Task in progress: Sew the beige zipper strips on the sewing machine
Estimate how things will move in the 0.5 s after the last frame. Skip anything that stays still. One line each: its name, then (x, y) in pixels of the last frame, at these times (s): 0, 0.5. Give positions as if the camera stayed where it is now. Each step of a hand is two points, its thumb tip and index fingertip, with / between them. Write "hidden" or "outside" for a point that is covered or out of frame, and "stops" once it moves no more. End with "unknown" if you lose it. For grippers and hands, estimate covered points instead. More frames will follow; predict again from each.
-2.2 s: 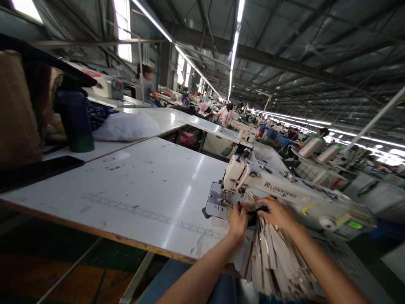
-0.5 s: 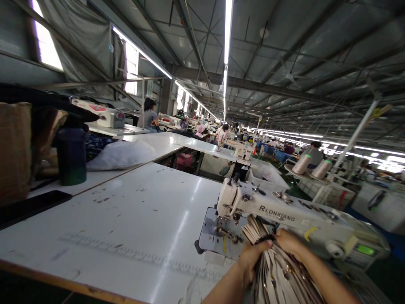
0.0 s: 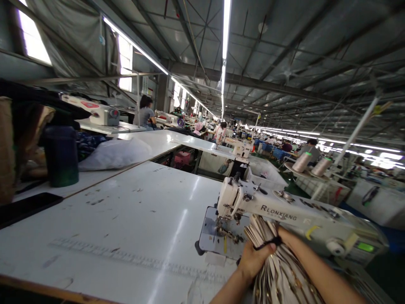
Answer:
bundle of beige zippers: (277, 269) (275, 280)
black fabric tie strip: (272, 241) (260, 239)
left hand: (274, 247)/(271, 238) (259, 239)/(251, 251)

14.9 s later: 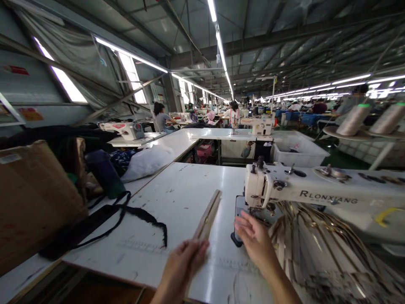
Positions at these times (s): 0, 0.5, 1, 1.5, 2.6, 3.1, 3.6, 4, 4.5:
beige zipper strip: (206, 226) (237, 235) (241, 216) (229, 219) (244, 221) (248, 217) (249, 219) stops
left hand: (200, 237)/(196, 238) (235, 237)/(236, 247) (247, 207)/(246, 211) (228, 194)/(227, 196) (245, 219)/(249, 220) (251, 213)/(253, 216) stops
right hand: (239, 224)/(239, 217) (235, 234)/(235, 242) (244, 217)/(243, 223) (236, 230)/(234, 239) (256, 238)/(250, 233) (257, 232)/(252, 226) (257, 231)/(252, 222) (258, 233)/(253, 227) (258, 235)/(252, 230)

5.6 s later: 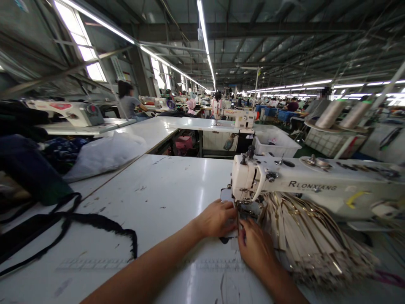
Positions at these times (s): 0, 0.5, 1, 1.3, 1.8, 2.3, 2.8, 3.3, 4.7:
beige zipper strip: (238, 215) (238, 214) (238, 212) (237, 211) (235, 204) (230, 185) (231, 188) (219, 198) (244, 263)
left hand: (235, 223)/(235, 217) (236, 228)/(242, 225) (236, 228)/(241, 227) (236, 225)/(240, 223) (234, 223)/(239, 215) (233, 221)/(238, 206) (231, 220)/(237, 205) (219, 224)/(228, 222) (237, 221)/(241, 222)
right hand: (244, 228)/(239, 224) (246, 234)/(243, 239) (246, 236)/(240, 236) (246, 233)/(239, 228) (244, 231)/(239, 214) (244, 231)/(237, 218) (240, 234)/(232, 220) (241, 232)/(232, 221) (243, 224)/(238, 222)

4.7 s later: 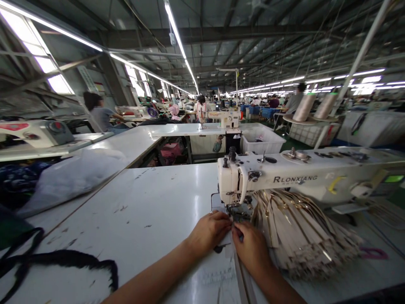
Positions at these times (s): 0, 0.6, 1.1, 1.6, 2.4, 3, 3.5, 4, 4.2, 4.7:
beige zipper strip: (241, 272) (242, 273) (242, 273) (241, 272) (242, 270) (243, 271) (241, 269) (238, 266) (239, 266) (238, 258)
right hand: (237, 229)/(232, 228) (237, 229)/(233, 232) (237, 230)/(233, 232) (238, 231)/(233, 232) (239, 230)/(233, 224) (237, 228)/(232, 221) (237, 227)/(233, 225) (243, 246)/(236, 242) (245, 247)/(235, 244) (243, 236)/(235, 238)

